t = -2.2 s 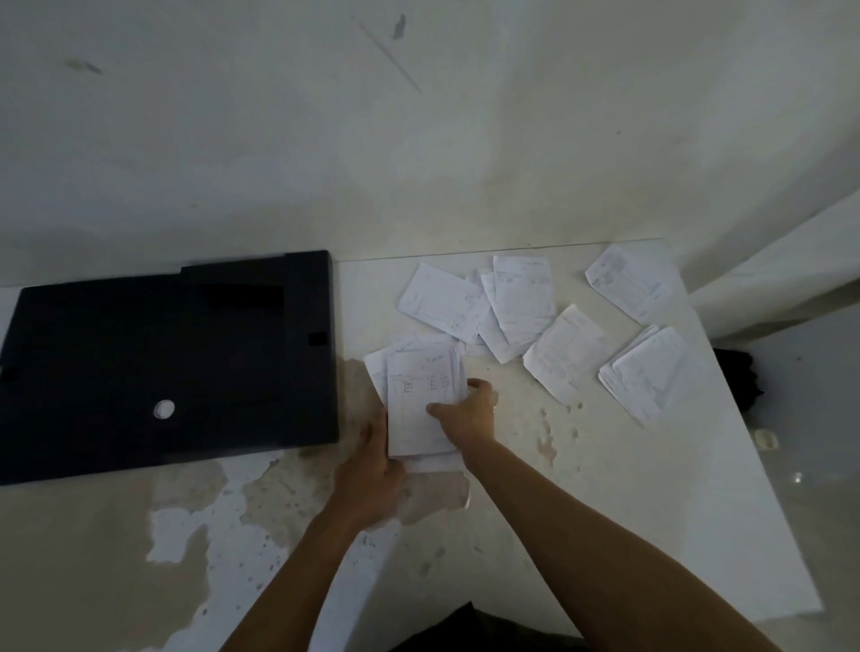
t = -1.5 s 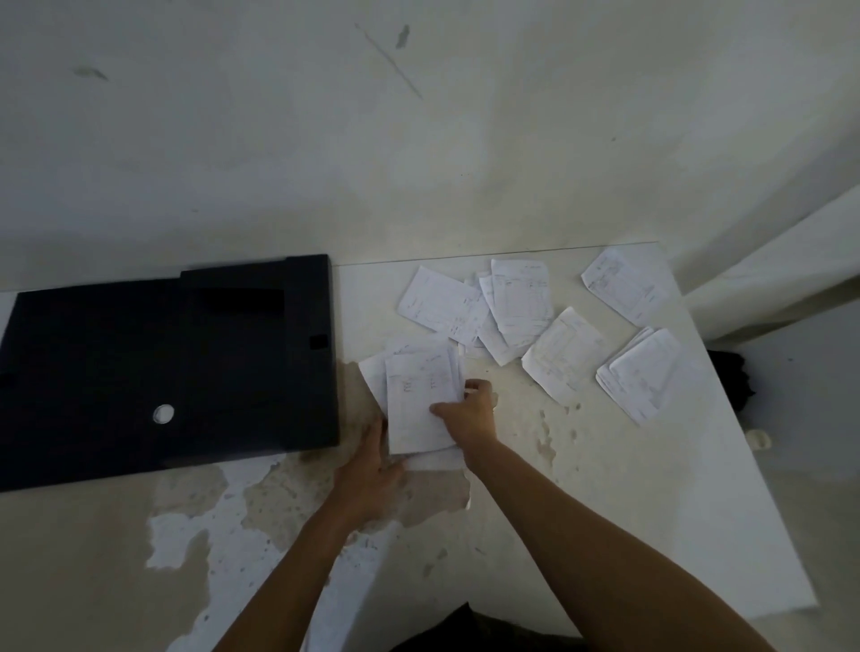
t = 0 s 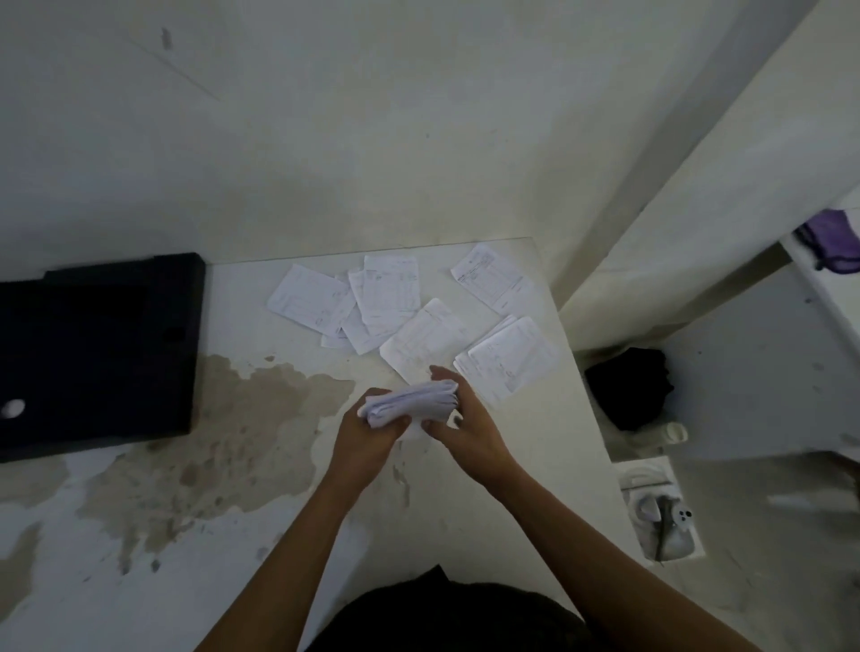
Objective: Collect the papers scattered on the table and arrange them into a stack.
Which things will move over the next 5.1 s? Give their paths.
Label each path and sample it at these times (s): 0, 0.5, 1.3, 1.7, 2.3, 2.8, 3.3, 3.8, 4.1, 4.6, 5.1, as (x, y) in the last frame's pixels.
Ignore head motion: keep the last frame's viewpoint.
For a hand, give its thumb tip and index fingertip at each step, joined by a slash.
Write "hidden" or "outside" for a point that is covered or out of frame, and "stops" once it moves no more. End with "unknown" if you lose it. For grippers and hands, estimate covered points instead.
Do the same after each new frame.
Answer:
stack of white paper receipts: (410, 403) (416, 404) (464, 389) (513, 362) (501, 356) (492, 314) (484, 311) (489, 300) (512, 306) (510, 391) (525, 375)
small pile of white receipts: (493, 278) (493, 278) (493, 278) (493, 278) (493, 278) (493, 278) (493, 278) (468, 248) hidden hidden hidden
small pile of white receipts: (505, 359) (505, 359) (505, 359) (505, 359) (505, 359) (505, 359) (505, 359) (505, 359) (505, 359) (485, 334) hidden
left hand: (405, 417)/(397, 400) (410, 412)/(404, 399) (450, 385)/(439, 361) (455, 375)/(444, 345) (465, 360)/(460, 329) (422, 371)/(408, 329) (422, 390)/(412, 342) (421, 386)/(412, 343) (425, 357)/(415, 338) (451, 344)/(463, 352) (461, 339)/(447, 332)

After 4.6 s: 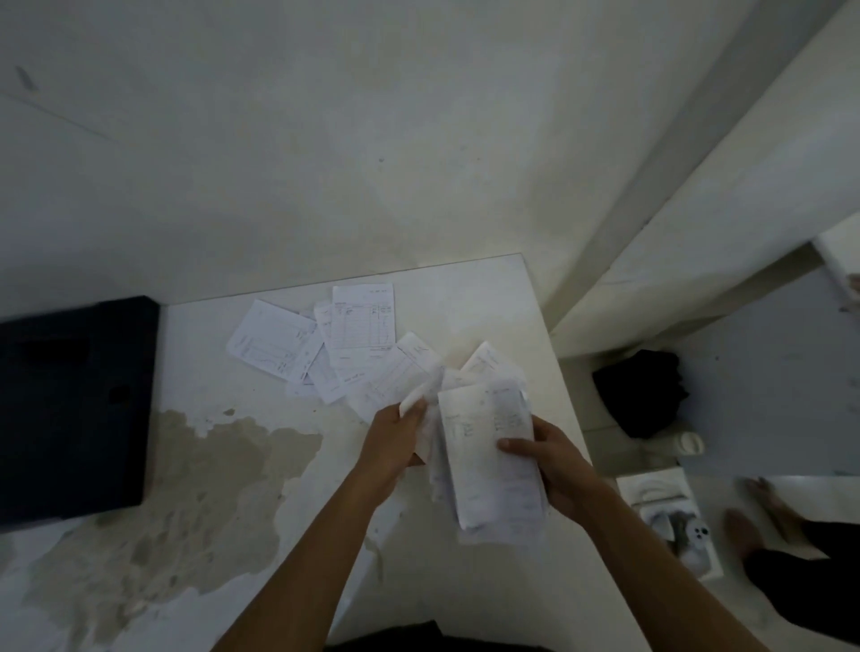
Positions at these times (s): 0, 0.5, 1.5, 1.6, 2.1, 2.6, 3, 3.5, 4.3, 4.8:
stack of white paper receipts: (490, 454) (512, 422) (481, 419) (484, 427) (485, 436) (483, 441) (429, 414) (373, 373) (346, 393) (310, 379)
small pile of white receipts: (394, 378) (394, 378) (394, 378) (394, 378) (394, 378) (394, 378) (375, 380) hidden hidden hidden
overlapping white receipts: (357, 331) (357, 331) (357, 331) (357, 331) (357, 331) (357, 331) (357, 331) (357, 331) (357, 331) (284, 312)
white receipt sheets: (274, 341) (274, 341) (274, 341) (274, 341) (274, 341) (274, 341) (270, 337) (272, 337) (256, 333) (245, 336)
left hand: (422, 399)/(437, 406) (435, 389)/(422, 376) (462, 429)/(453, 412) (457, 429)/(446, 409) (471, 435)/(446, 398) (440, 418)/(428, 382) (331, 400)/(324, 361) (329, 394)/(329, 354) (301, 381)/(278, 349) (272, 377)/(244, 359)
right hand: (497, 447)/(490, 429) (520, 417)/(525, 418) (486, 420)/(500, 416) (493, 420)/(515, 414) (500, 433)/(518, 422) (493, 434)/(521, 419) (431, 398)/(443, 395) (376, 356)/(387, 349) (338, 367)/(353, 359) (291, 358)/(306, 345)

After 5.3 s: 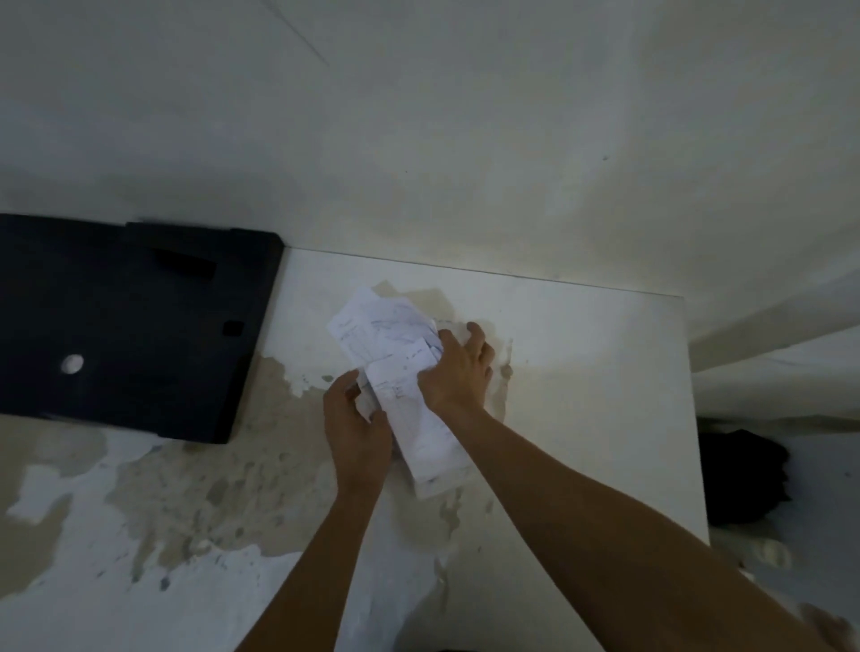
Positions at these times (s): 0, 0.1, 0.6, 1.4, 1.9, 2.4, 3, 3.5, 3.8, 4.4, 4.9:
stack of white paper receipts: (410, 390) (407, 396) (402, 420) (387, 487) (360, 527) (348, 535) (278, 563) (330, 545) (336, 544) (340, 528) (353, 527)
left hand: (383, 380)/(385, 391) (390, 402)/(378, 394) (377, 438)/(369, 416) (353, 463)/(360, 435) (281, 461)/(333, 449) (230, 424)/(255, 413) (229, 511)/(276, 490) (238, 451)/(237, 442) (271, 486)/(286, 454) (270, 476)/(270, 496) (278, 460)/(257, 516)
right hand: (431, 376)/(438, 337) (428, 379)/(434, 341) (397, 404)/(414, 373) (409, 480)/(419, 433) (370, 541)/(401, 481) (370, 574)/(392, 518) (302, 565)/(314, 537) (365, 583)/(389, 516) (375, 570)/(398, 506) (378, 524)/(404, 475) (401, 519)/(411, 476)

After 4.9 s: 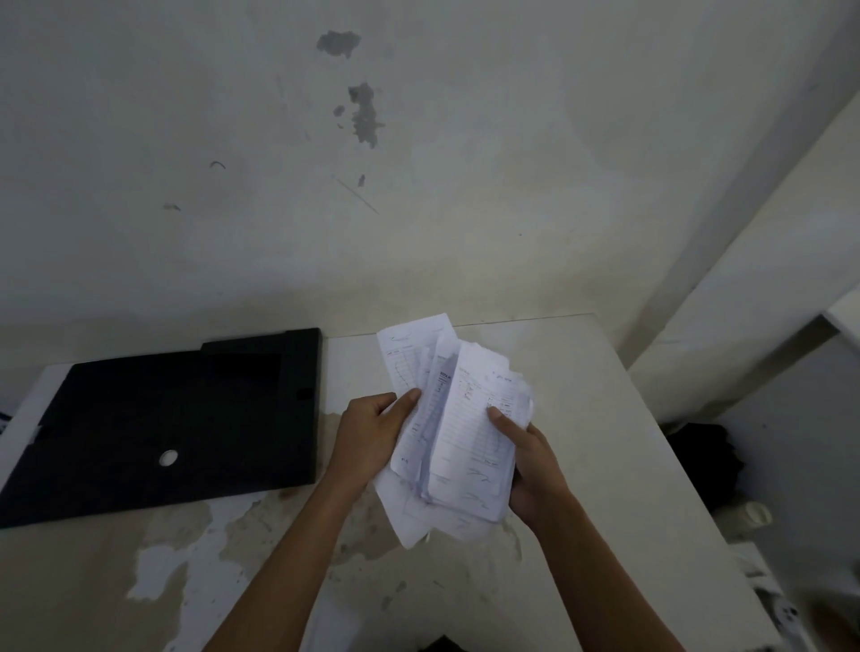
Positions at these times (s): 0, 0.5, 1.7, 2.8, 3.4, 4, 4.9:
stack of white paper receipts: (460, 430) (473, 427) (457, 413) (494, 404) (474, 413) (497, 409) (488, 470)
left hand: (415, 390)/(406, 433) (436, 390)/(426, 434) (382, 343)/(431, 369) (361, 362)/(366, 362) (414, 363)/(425, 361) (508, 409)/(483, 400) (473, 472)/(467, 470)
right hand: (485, 416)/(479, 408) (496, 409)/(492, 394) (473, 408)/(467, 388) (517, 384)/(506, 370) (509, 399)/(493, 392) (526, 388)/(520, 370) (502, 490)/(503, 471)

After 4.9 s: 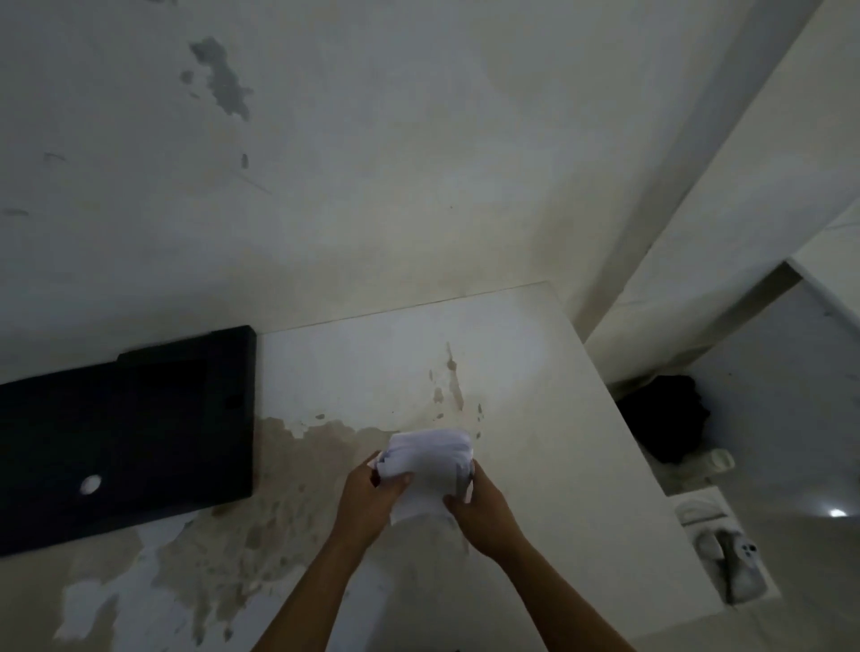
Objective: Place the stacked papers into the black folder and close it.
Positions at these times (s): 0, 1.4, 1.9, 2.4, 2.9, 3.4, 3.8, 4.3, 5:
stack of white paper receipts: (426, 470) (423, 444) (422, 452) (410, 453) (414, 450) (413, 452) (396, 473) (380, 475) (382, 454)
left hand: (408, 477)/(403, 475) (410, 429)/(409, 429) (383, 422)/(398, 424) (352, 428)/(378, 419) (354, 417)/(386, 415) (406, 457)/(402, 441) (380, 473)/(383, 453) (374, 464)/(383, 447) (364, 430)/(376, 430)
right hand: (442, 490)/(445, 468) (434, 414)/(436, 420) (429, 479)/(434, 448) (425, 457)/(432, 446) (429, 455)/(431, 450) (427, 451)/(435, 441) (428, 462)/(424, 462) (422, 409)/(423, 421) (434, 394)/(431, 403)

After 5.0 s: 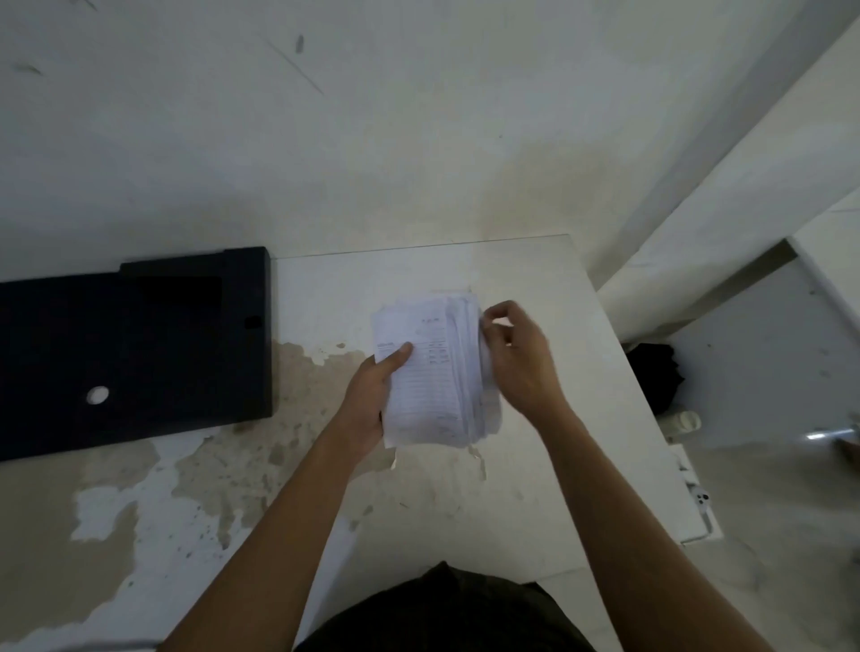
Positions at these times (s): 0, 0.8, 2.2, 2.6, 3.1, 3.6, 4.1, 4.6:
stack of white paper receipts: (431, 372) (435, 400) (345, 356) (254, 347) (149, 394) (96, 404) (119, 368) (154, 335)
left hand: (416, 348)/(424, 350) (427, 406)/(416, 385) (270, 394)/(310, 375) (221, 368)/(231, 343) (91, 416)/(112, 393) (51, 424)/(65, 393) (85, 398)/(94, 389) (112, 379)/(118, 365)
right hand: (488, 318)/(484, 326) (446, 419)/(459, 389) (377, 364)/(378, 352) (295, 282)/(306, 291) (185, 365)/(203, 335) (113, 373)/(131, 347) (141, 370)/(154, 359) (177, 326)/(184, 319)

